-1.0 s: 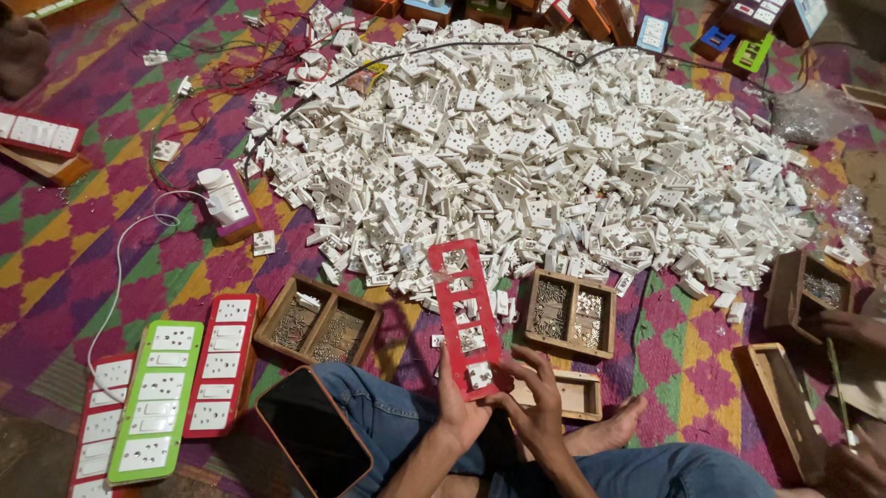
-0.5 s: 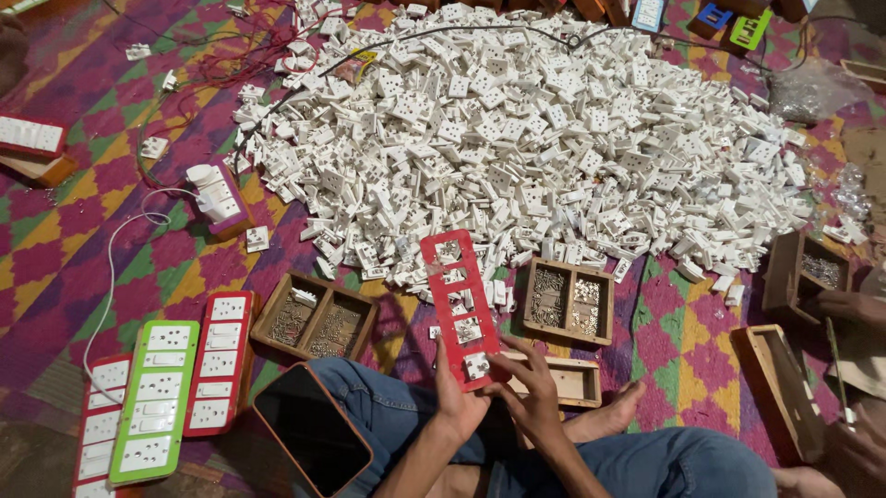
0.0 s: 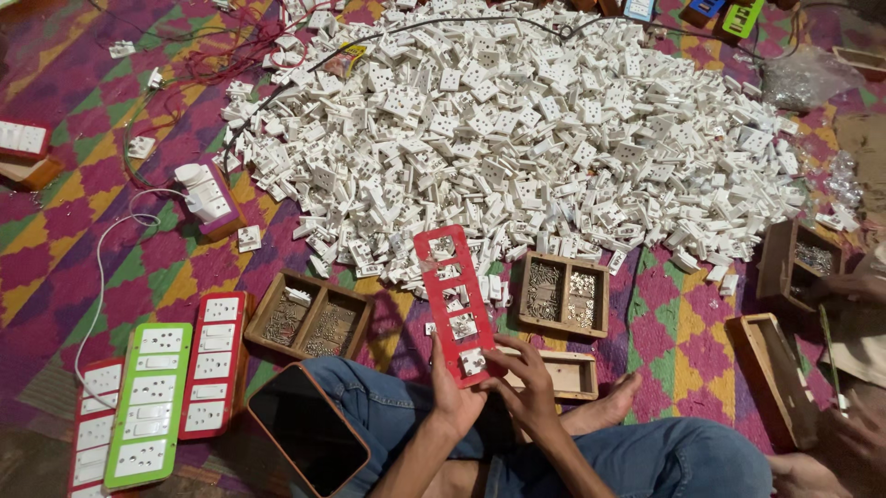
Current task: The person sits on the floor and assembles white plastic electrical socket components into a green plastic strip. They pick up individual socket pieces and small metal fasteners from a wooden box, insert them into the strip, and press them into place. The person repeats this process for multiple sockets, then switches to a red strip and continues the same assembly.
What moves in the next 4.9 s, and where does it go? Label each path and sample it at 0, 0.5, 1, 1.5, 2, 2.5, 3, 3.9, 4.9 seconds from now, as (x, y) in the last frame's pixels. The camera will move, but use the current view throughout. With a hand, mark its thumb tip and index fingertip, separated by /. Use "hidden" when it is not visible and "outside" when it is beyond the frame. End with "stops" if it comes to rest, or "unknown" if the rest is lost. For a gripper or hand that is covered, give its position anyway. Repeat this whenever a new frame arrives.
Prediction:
red plastic strip: (455, 306) (457, 309) (454, 309) (472, 345) (507, 320) (485, 321) stops
white socket piece: (472, 361) (473, 364) (473, 364) (489, 375) (504, 385) (499, 387) (500, 390) stops
left hand: (430, 336)/(474, 327) (431, 339)/(475, 329) (430, 339)/(472, 331) (467, 355)/(473, 342) (503, 386)/(495, 363) (508, 384)/(498, 357) (508, 388)/(499, 359) (510, 392)/(498, 363) (509, 394)/(497, 368)
right hand: (484, 385)/(489, 352) (486, 388)/(491, 355) (484, 388)/(491, 354) (493, 394)/(498, 354) (528, 383)/(525, 358) (553, 328)/(551, 320) (557, 325)/(547, 321) (547, 331)/(548, 328) (533, 401)/(531, 396)

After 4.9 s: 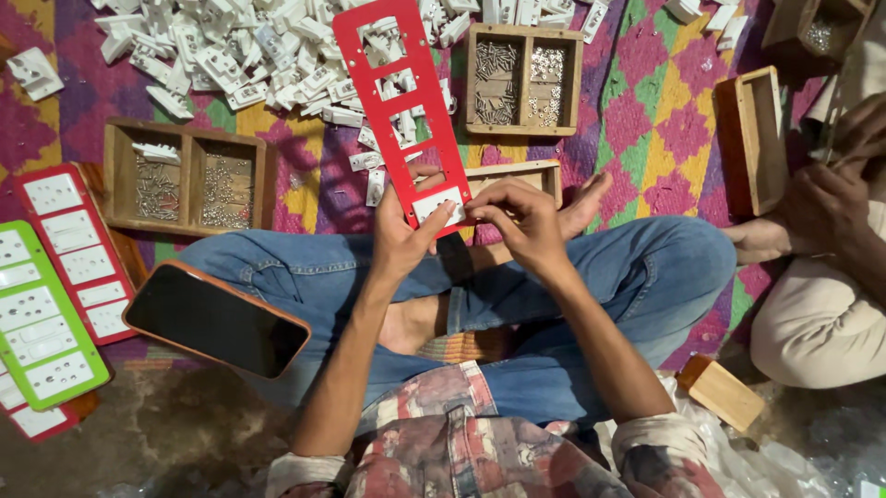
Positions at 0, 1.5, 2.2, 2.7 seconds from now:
red plastic strip: (404, 119) (437, 238) (410, 246) (420, 245)
white socket piece: (439, 209) (517, 247) (392, 178) (409, 178)
left hand: (450, 205)/(432, 173) (509, 288)/(523, 232) (362, 200)/(413, 175) (372, 197)/(431, 178)
right hand: (480, 208)/(477, 202) (527, 207)/(518, 205) (550, 117)/(549, 109) (540, 113)/(538, 108)

